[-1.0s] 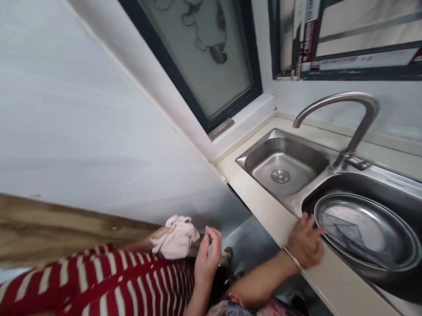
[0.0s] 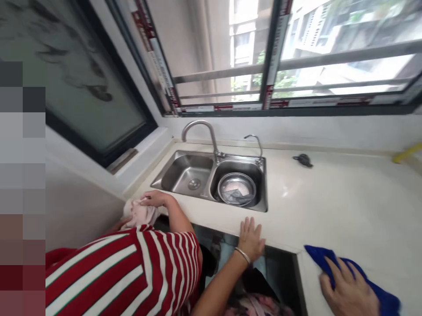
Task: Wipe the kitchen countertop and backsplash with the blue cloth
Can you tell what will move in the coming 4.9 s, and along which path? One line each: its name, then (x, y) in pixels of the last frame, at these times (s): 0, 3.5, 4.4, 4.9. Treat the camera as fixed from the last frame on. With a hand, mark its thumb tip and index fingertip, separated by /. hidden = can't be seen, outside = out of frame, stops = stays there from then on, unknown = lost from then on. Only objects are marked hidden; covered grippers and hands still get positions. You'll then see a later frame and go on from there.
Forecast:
blue cloth: (349, 277) (347, 277) outside outside
left hand: (269, 243)/(264, 226) (245, 220)/(247, 217) (283, 257)/(281, 248) outside/(384, 313)
right hand: (327, 282)/(333, 257) (317, 264)/(318, 250) outside outside

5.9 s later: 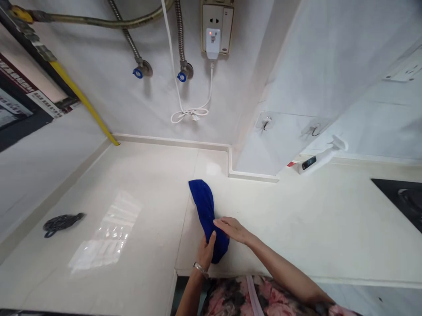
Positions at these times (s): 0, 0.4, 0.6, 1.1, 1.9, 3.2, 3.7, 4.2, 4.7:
blue cloth: (209, 219) (207, 230) (212, 224) (192, 164) (199, 212) (208, 160) (211, 190) (260, 190) (338, 223)
right hand: (213, 223)/(218, 232) (218, 215)/(223, 225) (225, 204)/(227, 209) (227, 152)/(221, 148) (216, 223)/(208, 210) (210, 164)/(215, 155) (221, 201)/(221, 186) (268, 202)/(271, 190) (338, 242)/(349, 231)

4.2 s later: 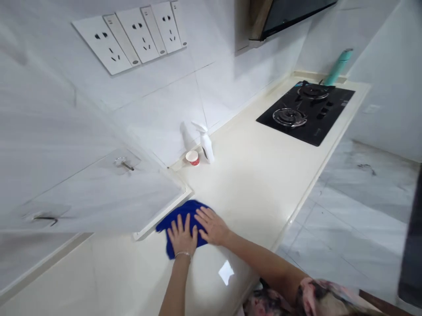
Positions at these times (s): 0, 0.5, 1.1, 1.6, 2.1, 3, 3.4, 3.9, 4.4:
blue cloth: (187, 226) (257, 189) (216, 206) (136, 309) (217, 254) (287, 156) (278, 147) (239, 140) (229, 155)
left hand: (192, 227)/(187, 216) (264, 198)/(259, 185) (221, 220)/(218, 207) outside/(137, 305) unknown
right hand: (199, 232)/(195, 216) (268, 205)/(266, 189) (225, 219)/(222, 203) (149, 315)/(141, 292) (241, 276)/(228, 256) (298, 163)/(302, 154) (279, 150)/(285, 143) (240, 140)/(240, 133) (231, 156)/(227, 149)

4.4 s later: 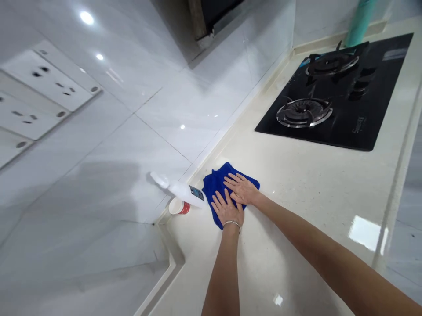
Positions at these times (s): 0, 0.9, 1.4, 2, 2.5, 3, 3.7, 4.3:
blue cloth: (228, 190) outside outside outside outside outside outside outside
left hand: (235, 201)/(224, 191) outside unknown
right hand: (231, 193)/(224, 183) outside outside outside outside outside outside outside

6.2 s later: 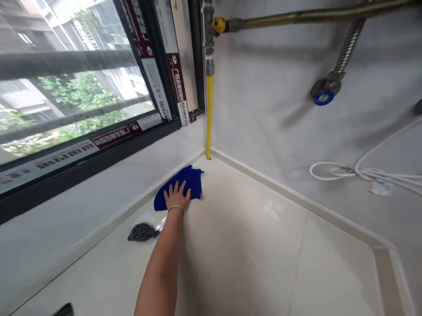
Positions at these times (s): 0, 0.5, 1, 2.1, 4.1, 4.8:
blue cloth: (179, 188) (187, 225) outside (185, 212) (336, 245) outside
left hand: (189, 190)/(184, 181) (201, 236)/(194, 220) outside (197, 214)/(193, 203) (362, 271)/(361, 255) unknown

